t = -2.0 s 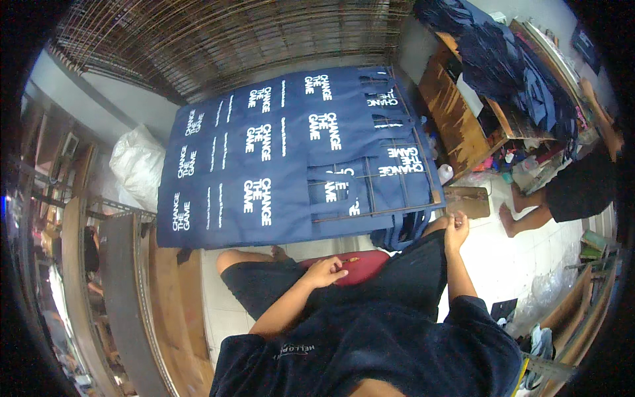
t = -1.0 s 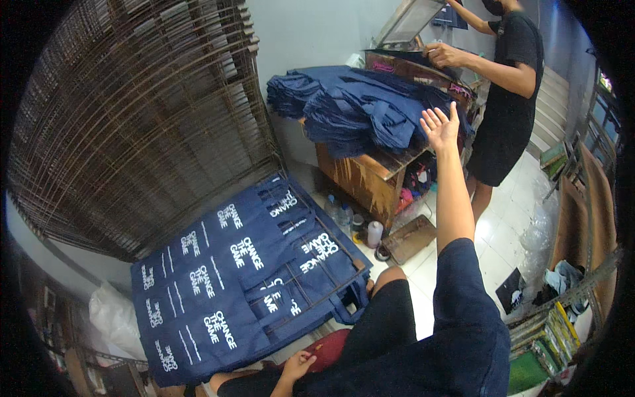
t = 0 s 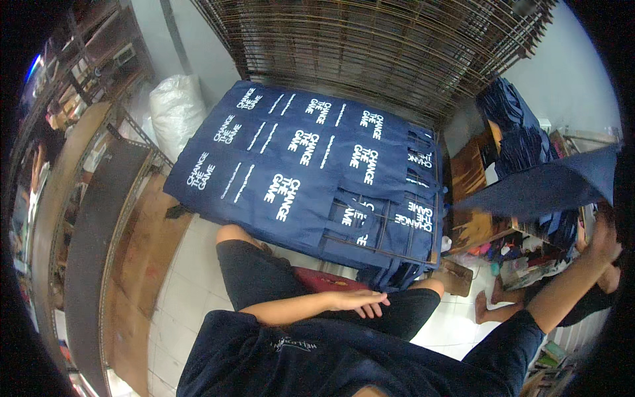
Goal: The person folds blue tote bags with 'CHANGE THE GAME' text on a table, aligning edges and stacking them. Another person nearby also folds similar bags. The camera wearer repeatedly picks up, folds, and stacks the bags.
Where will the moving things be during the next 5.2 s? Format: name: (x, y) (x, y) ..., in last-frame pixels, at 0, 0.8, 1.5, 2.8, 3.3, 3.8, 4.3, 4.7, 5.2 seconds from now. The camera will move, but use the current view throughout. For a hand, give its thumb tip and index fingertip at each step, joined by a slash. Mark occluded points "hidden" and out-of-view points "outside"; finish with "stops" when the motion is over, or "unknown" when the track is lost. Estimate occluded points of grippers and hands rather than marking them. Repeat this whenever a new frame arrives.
navy printed tote bag: (546, 187) (374, 190) (349, 222) (347, 216) (348, 217) (348, 217) (349, 216) (353, 212) (353, 212)
left hand: (381, 293)/(386, 305) (295, 229)/(325, 233) (288, 233)/(288, 228) (282, 232)/(283, 226) (285, 231)/(285, 226) (285, 231)/(284, 227) (284, 231)/(283, 225) (266, 236)/(263, 232) (259, 239)/(259, 237)
right hand: (611, 179)/(611, 160) (452, 220)/(464, 181) (396, 251)/(405, 245) (423, 250)/(435, 247) (425, 251)/(436, 247) (425, 252)/(436, 248) (425, 250)/(434, 247) (441, 263)/(450, 263) (515, 251)/(519, 250)

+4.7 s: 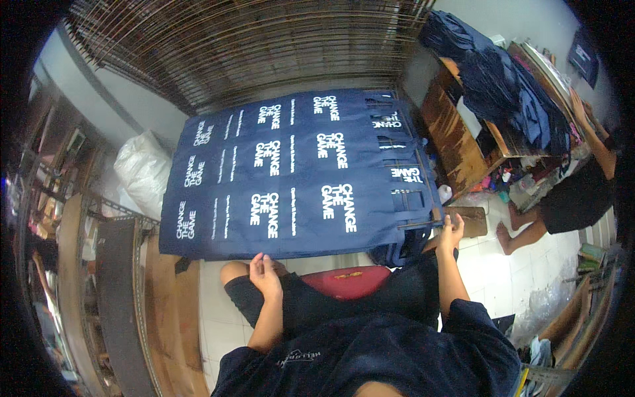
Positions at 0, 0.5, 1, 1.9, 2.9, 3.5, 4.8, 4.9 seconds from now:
navy printed tote bag: hidden hidden (540, 80) (477, 175) (414, 114) (376, 123) (385, 120) (385, 121)
left hand: (267, 257)/(263, 254) (262, 263)/(262, 260) (261, 268)/(260, 266) (446, 193)/(450, 159) (391, 127)/(367, 82) (277, 300)/(261, 287) (283, 304)/(271, 294) (283, 304)/(271, 294)
right hand: (446, 216)/(456, 213) (516, 179)/(519, 176) (577, 136)/(553, 124) (449, 189)/(441, 161) (479, 138)/(486, 107) (411, 138)/(411, 125) (416, 138)/(420, 127) (414, 140)/(418, 130)

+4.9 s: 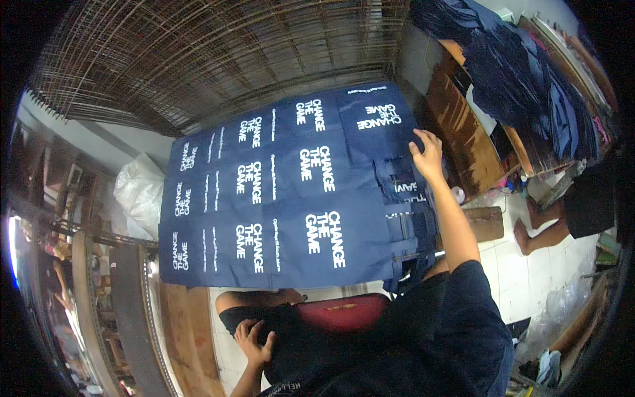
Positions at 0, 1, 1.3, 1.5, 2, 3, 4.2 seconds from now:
navy printed tote bag: hidden hidden hidden (584, 63) (554, 70) (411, 180) (402, 196)
left hand: (274, 335)/(262, 325) (360, 316)/(350, 313) (352, 308)/(346, 308) (353, 309)/(348, 307) (357, 311)/(353, 307) (374, 149)/(382, 114) (367, 240)/(361, 226)
right hand: (414, 144)/(418, 131) (533, 199)/(541, 184) (583, 155)/(581, 148) (603, 143)/(585, 133) (591, 105)/(585, 101) (540, 214)/(491, 189) (447, 232)/(449, 218)

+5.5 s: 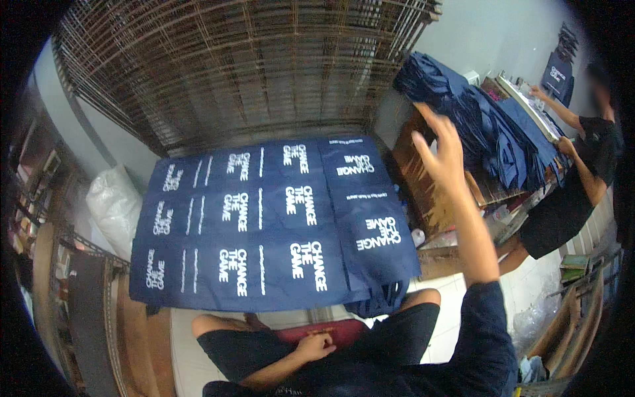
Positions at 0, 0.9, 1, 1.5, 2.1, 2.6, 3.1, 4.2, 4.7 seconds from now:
wire drying rack shelf: (263, 65) (249, 65) (247, 68) (258, 207) (282, 213) stops
navy printed tote bag: hidden hidden hidden hidden hidden (548, 130) (508, 117) (534, 202) (405, 191)
left hand: (338, 346)/(332, 339) (342, 336)/(331, 336) (342, 335)/(331, 336) (343, 334)/(333, 335) (334, 336)/(325, 336) (327, 333)/(320, 334) (329, 334)/(320, 335) (498, 160)/(491, 156) (291, 138)/(294, 138)
right hand: (421, 136)/(430, 115) (357, 15)/outside (356, 17)/(373, 4) (380, 237)/(392, 234) (456, 229)/(457, 227) (555, 172)/(534, 170) (527, 143)/(519, 145) (504, 244)/(486, 230) (495, 199)/(467, 181)

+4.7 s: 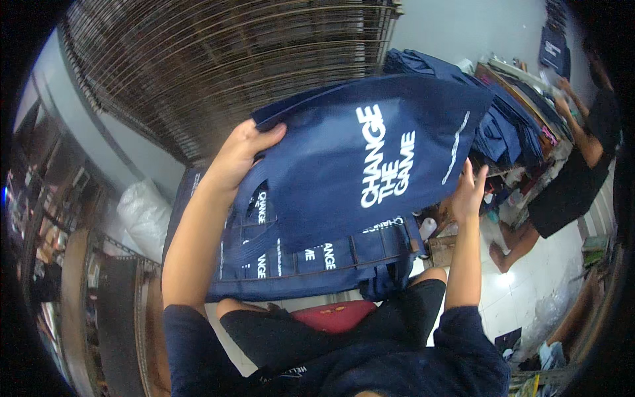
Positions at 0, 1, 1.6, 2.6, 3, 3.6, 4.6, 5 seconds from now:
navy printed tote bag: (372, 159) (162, 195) (187, 173) (209, 177) (205, 181) stops
navy printed tote bag: hidden hidden hidden hidden hidden (498, 95) (384, 196) (292, 198)
left hand: (283, 128)/(288, 130) (295, 333)/(289, 325) (354, 316)/(348, 313) (339, 310)/(335, 308) (344, 324)/(336, 318) (341, 324)/(327, 324) (276, 219)/(320, 211) (239, 219)/(245, 210)
right hand: (480, 170)/(455, 159) (124, 123)/(107, 127) (218, 168)/(220, 151) (235, 171)/(239, 161) (308, 160)/(308, 145) (537, 141)/(516, 146) (466, 175)/(469, 134) (346, 163)/(342, 145)

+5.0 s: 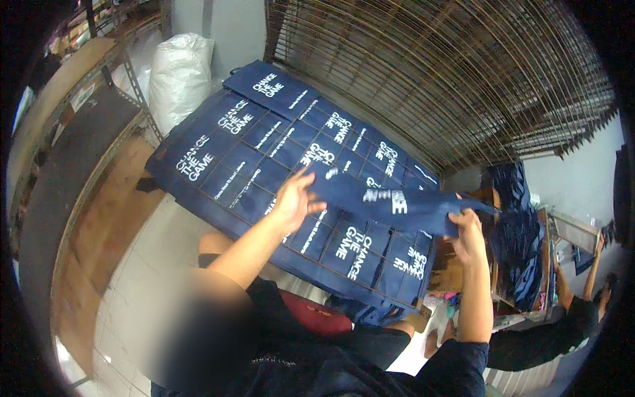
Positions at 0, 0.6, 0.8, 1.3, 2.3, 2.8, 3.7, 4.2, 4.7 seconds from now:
navy printed tote bag: (387, 201) (345, 118) (338, 124) stops
navy printed tote bag: hidden hidden hidden hidden hidden hidden hidden (559, 269) (534, 245)
left hand: (314, 173)/(318, 164) (329, 263)/(338, 241) (331, 275)/(345, 254) (329, 277)/(345, 253) (321, 280)/(342, 257) (325, 298)/(345, 279) (312, 326)/(300, 320) (310, 321)/(298, 319) (312, 319)/(298, 318)
right hand: (454, 217)/(456, 196) (382, 154)/(388, 152) (377, 157)/(381, 154) (376, 160)/(379, 156) (381, 174)/(401, 177) (436, 277)/(450, 272) (428, 334)/(418, 341) (485, 325)/(468, 318) (540, 278)/(536, 273)

